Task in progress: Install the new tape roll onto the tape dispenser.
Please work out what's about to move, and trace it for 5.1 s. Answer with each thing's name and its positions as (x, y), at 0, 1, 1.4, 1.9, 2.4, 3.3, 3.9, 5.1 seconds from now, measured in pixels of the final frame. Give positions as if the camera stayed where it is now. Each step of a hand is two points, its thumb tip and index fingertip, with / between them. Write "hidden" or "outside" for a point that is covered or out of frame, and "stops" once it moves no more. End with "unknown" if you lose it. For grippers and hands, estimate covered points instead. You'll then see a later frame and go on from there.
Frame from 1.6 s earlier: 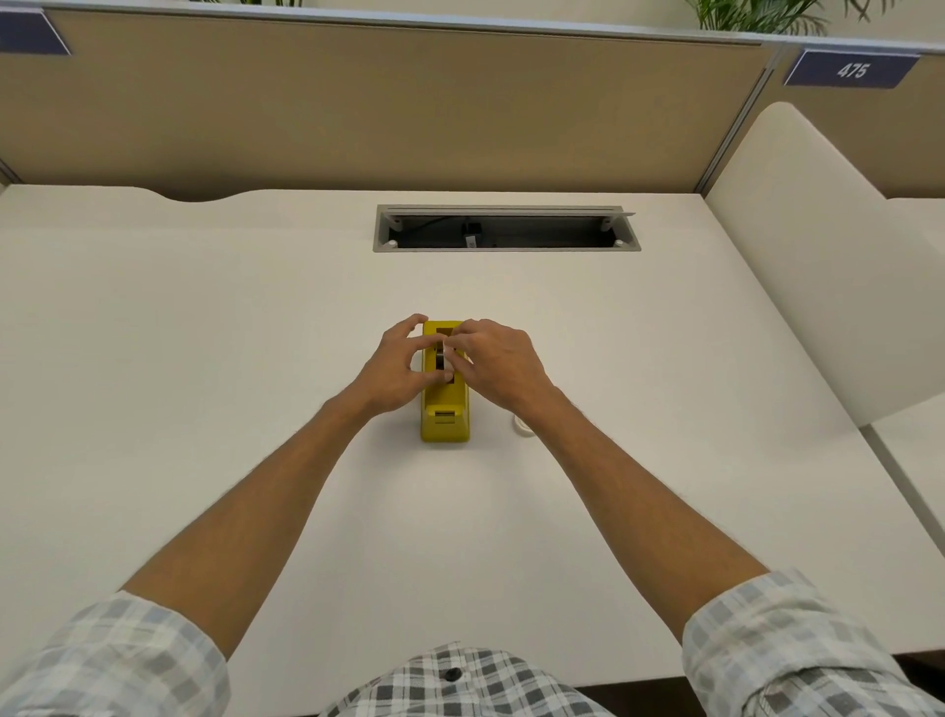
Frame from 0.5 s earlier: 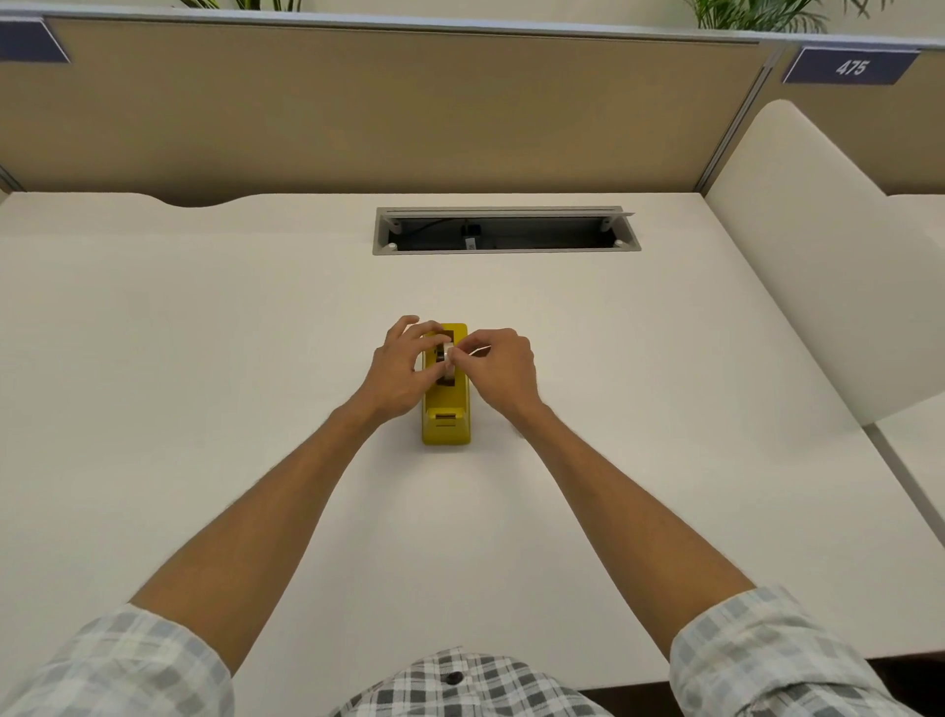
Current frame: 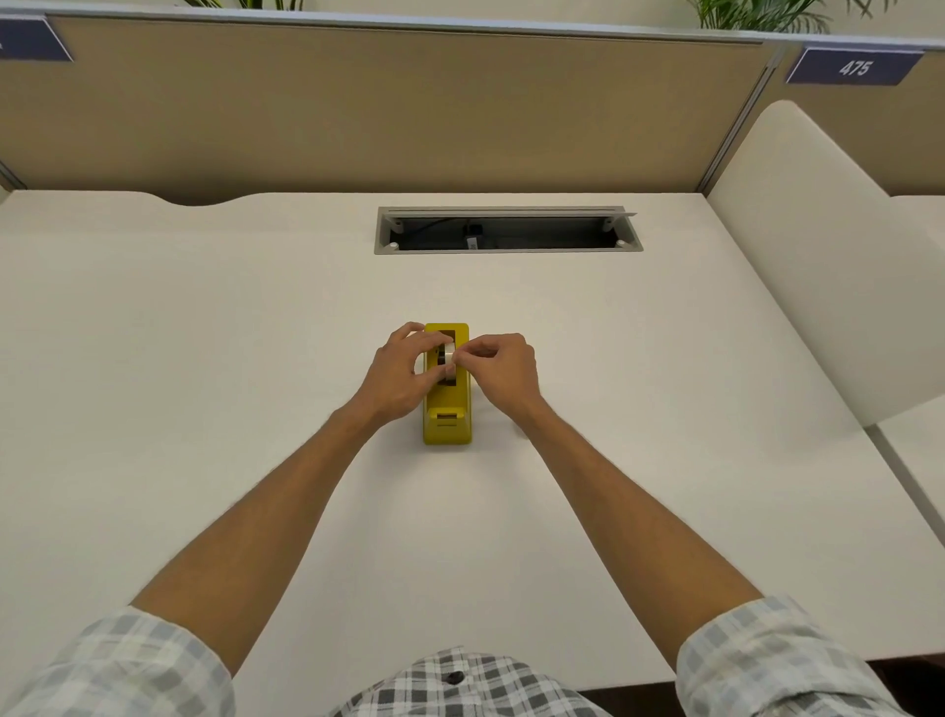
right hand: (457, 358)/(454, 356) (455, 357)/(452, 353) (452, 361)/(453, 352) (453, 354)/(454, 344) (452, 352)/(447, 352) (446, 341)/(445, 338) stops

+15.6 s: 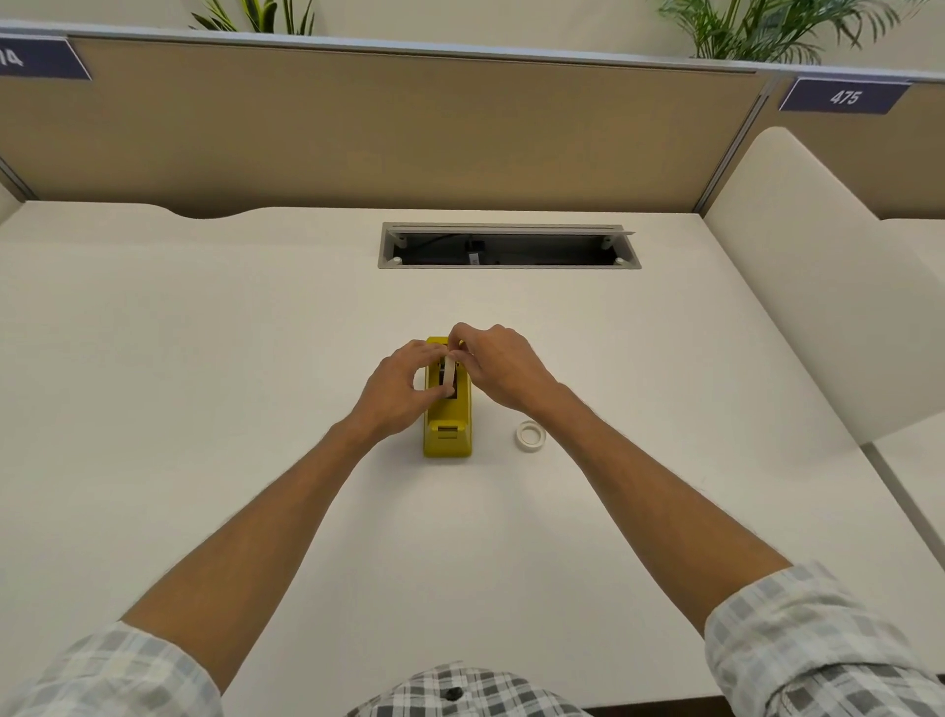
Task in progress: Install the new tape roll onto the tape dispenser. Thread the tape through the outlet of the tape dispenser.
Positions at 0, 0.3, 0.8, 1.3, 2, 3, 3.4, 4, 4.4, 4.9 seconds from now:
right hand: (453, 347)/(455, 345) (454, 353)/(455, 348) (454, 380)/(453, 380) (454, 384)/(452, 387) (460, 398)/(461, 403) (458, 400)/(460, 408) (462, 413)/(463, 423) (464, 435)/(466, 439) (458, 444)/(464, 442) (457, 445)/(463, 447)

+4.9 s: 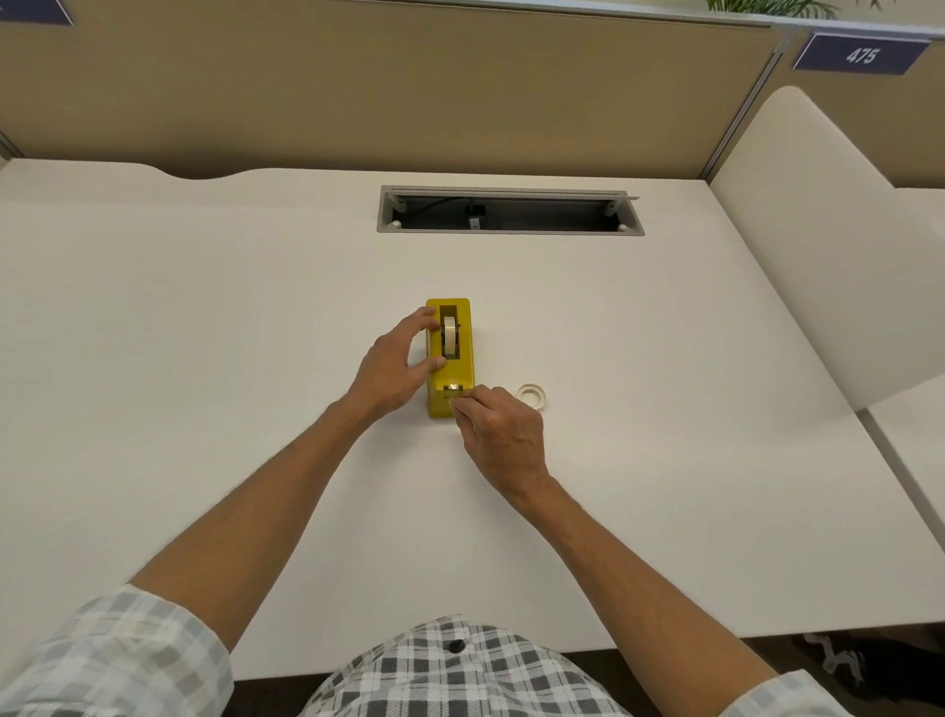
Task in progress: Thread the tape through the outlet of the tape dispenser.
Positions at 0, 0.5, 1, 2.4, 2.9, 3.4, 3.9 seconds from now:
left hand: (444, 360)/(440, 326) (441, 363)/(442, 367) (449, 390)/(448, 377) (448, 402)/(450, 381) (441, 405)/(444, 384) (442, 406)/(445, 385) (409, 311)/(397, 266)
right hand: (457, 405)/(464, 407) (458, 397)/(464, 407) (459, 400)/(462, 400) (459, 400)/(462, 379) (463, 405)/(461, 387) (465, 407)/(465, 384) (479, 303)/(511, 243)

